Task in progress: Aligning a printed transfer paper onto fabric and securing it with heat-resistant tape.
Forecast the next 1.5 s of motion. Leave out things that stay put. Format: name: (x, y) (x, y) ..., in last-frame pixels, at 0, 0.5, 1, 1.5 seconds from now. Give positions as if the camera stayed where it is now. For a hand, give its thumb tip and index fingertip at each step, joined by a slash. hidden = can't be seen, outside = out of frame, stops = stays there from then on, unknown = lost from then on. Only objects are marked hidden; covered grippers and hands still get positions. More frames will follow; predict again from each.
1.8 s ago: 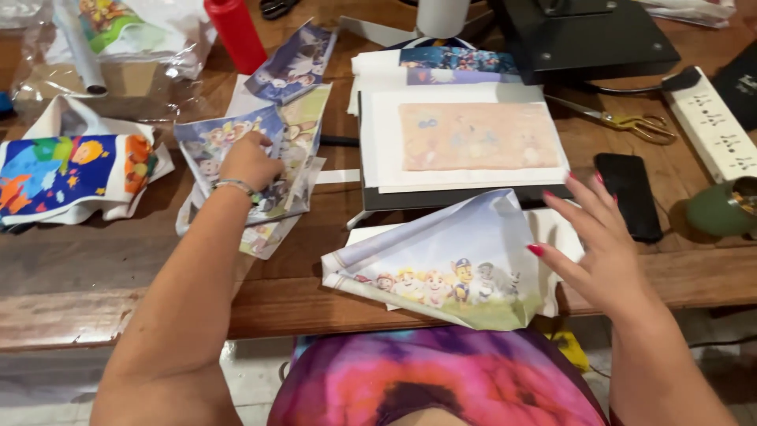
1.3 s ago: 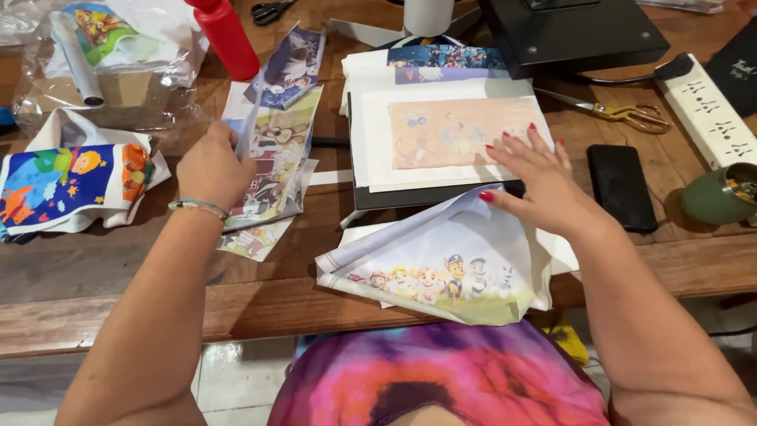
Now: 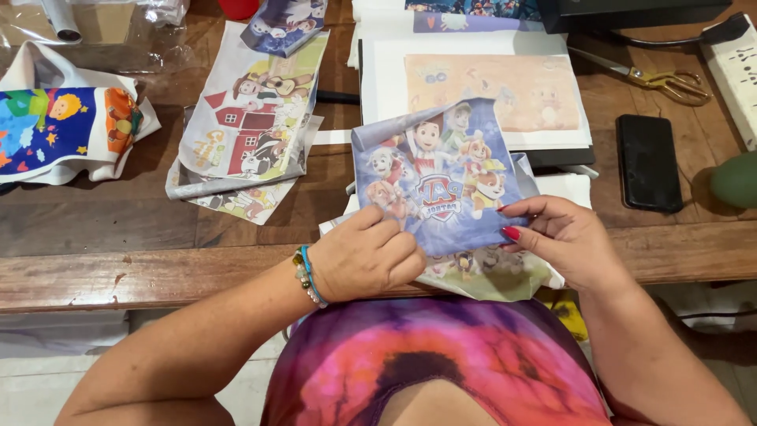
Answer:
blue Paw Patrol logo transfer sheet: (435, 180) (429, 183) (458, 186) (468, 205)
left hand: (422, 248)/(403, 259) (420, 271)/(424, 260) (404, 259)/(391, 264) (401, 263)/(388, 261)
right hand: (511, 234)/(506, 212) (513, 234)/(513, 216) (526, 252)/(527, 234) (515, 277)/(510, 265)

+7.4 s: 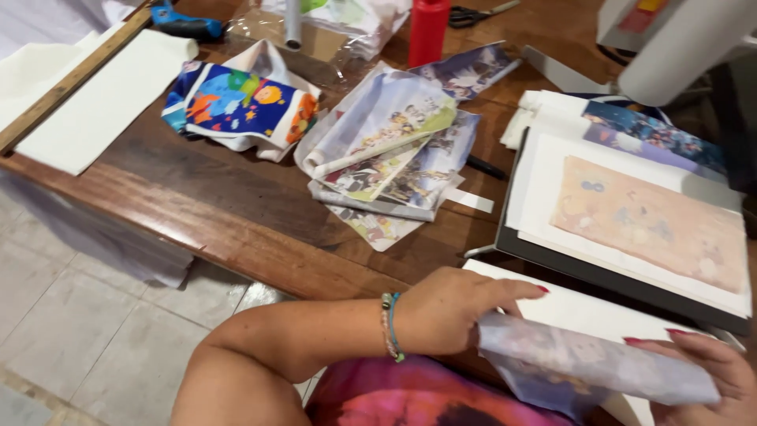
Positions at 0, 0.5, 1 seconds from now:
blue Paw Patrol logo transfer sheet: (585, 367) (410, 116) (397, 129)
left hand: (475, 325)/(540, 288) (358, 135)/(348, 93) (423, 215)/(434, 196)

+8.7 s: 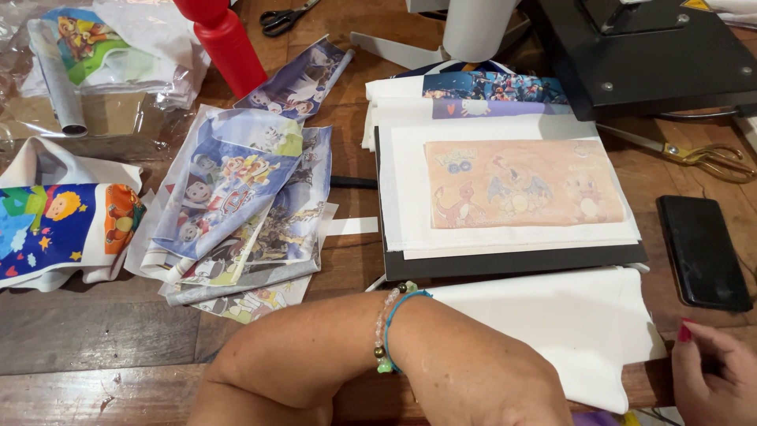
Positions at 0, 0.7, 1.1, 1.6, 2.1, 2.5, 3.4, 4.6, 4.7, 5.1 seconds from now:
orange Pokemon transfer paper: (523, 182) (523, 182) (520, 189) (507, 187) (509, 187) (502, 184) (497, 186) (497, 177) stops
right hand: (681, 334)/(683, 323) (683, 340)/(681, 327) (642, 264)/(630, 252) (585, 222)/(584, 204) (601, 218)/(614, 192) (589, 224)/(603, 193) (582, 229)/(592, 196) (574, 228)/(566, 212) (573, 233)/(566, 211) (559, 229)/(561, 207)

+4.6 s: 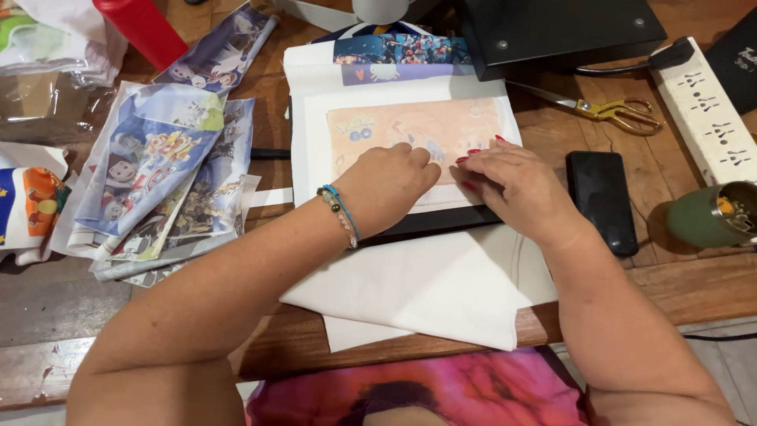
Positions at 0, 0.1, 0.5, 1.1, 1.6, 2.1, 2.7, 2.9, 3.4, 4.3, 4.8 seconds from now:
left hand: (407, 179)/(421, 179) (410, 177)/(424, 178) (427, 172)/(438, 169) (419, 179)/(430, 179) (413, 182)/(420, 186) (371, 184)/(376, 191) (345, 186)/(349, 195) (342, 186)/(348, 190) (343, 188)/(349, 187) (396, 188)/(365, 178) (420, 185)/(373, 179)
right hand: (474, 182)/(463, 167) (473, 187)/(463, 166) (464, 184)/(461, 163) (494, 174)/(477, 172) (499, 173)/(484, 178) (501, 174)/(489, 181) (505, 175)/(493, 180) stops

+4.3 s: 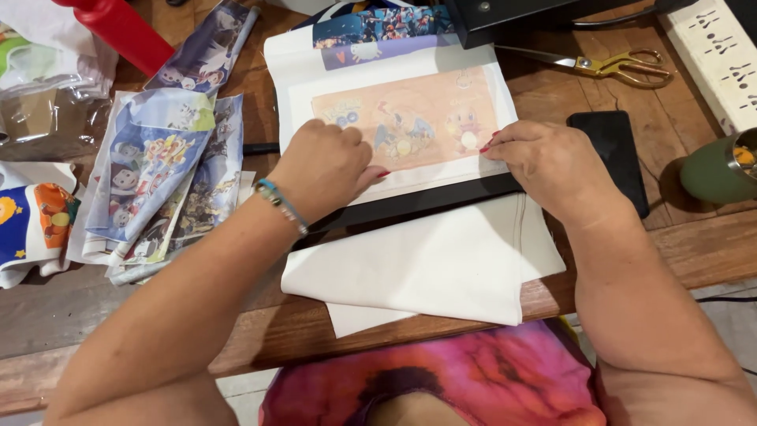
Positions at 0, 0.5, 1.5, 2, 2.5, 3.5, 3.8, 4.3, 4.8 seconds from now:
pink tape roll: hidden hidden hidden hidden hidden (470, 198) (463, 202) (468, 219) (466, 212)
left hand: (385, 172)/(354, 164) (411, 166)/(364, 164) (489, 209)/(481, 146) (494, 210)/(485, 151) (486, 197)/(474, 149) (465, 212)/(479, 190) (464, 216)/(478, 197) (456, 225)/(473, 201) (459, 222)/(478, 199)
right hand: (504, 148)/(493, 156) (503, 150)/(491, 158) (527, 131)/(508, 130) unknown

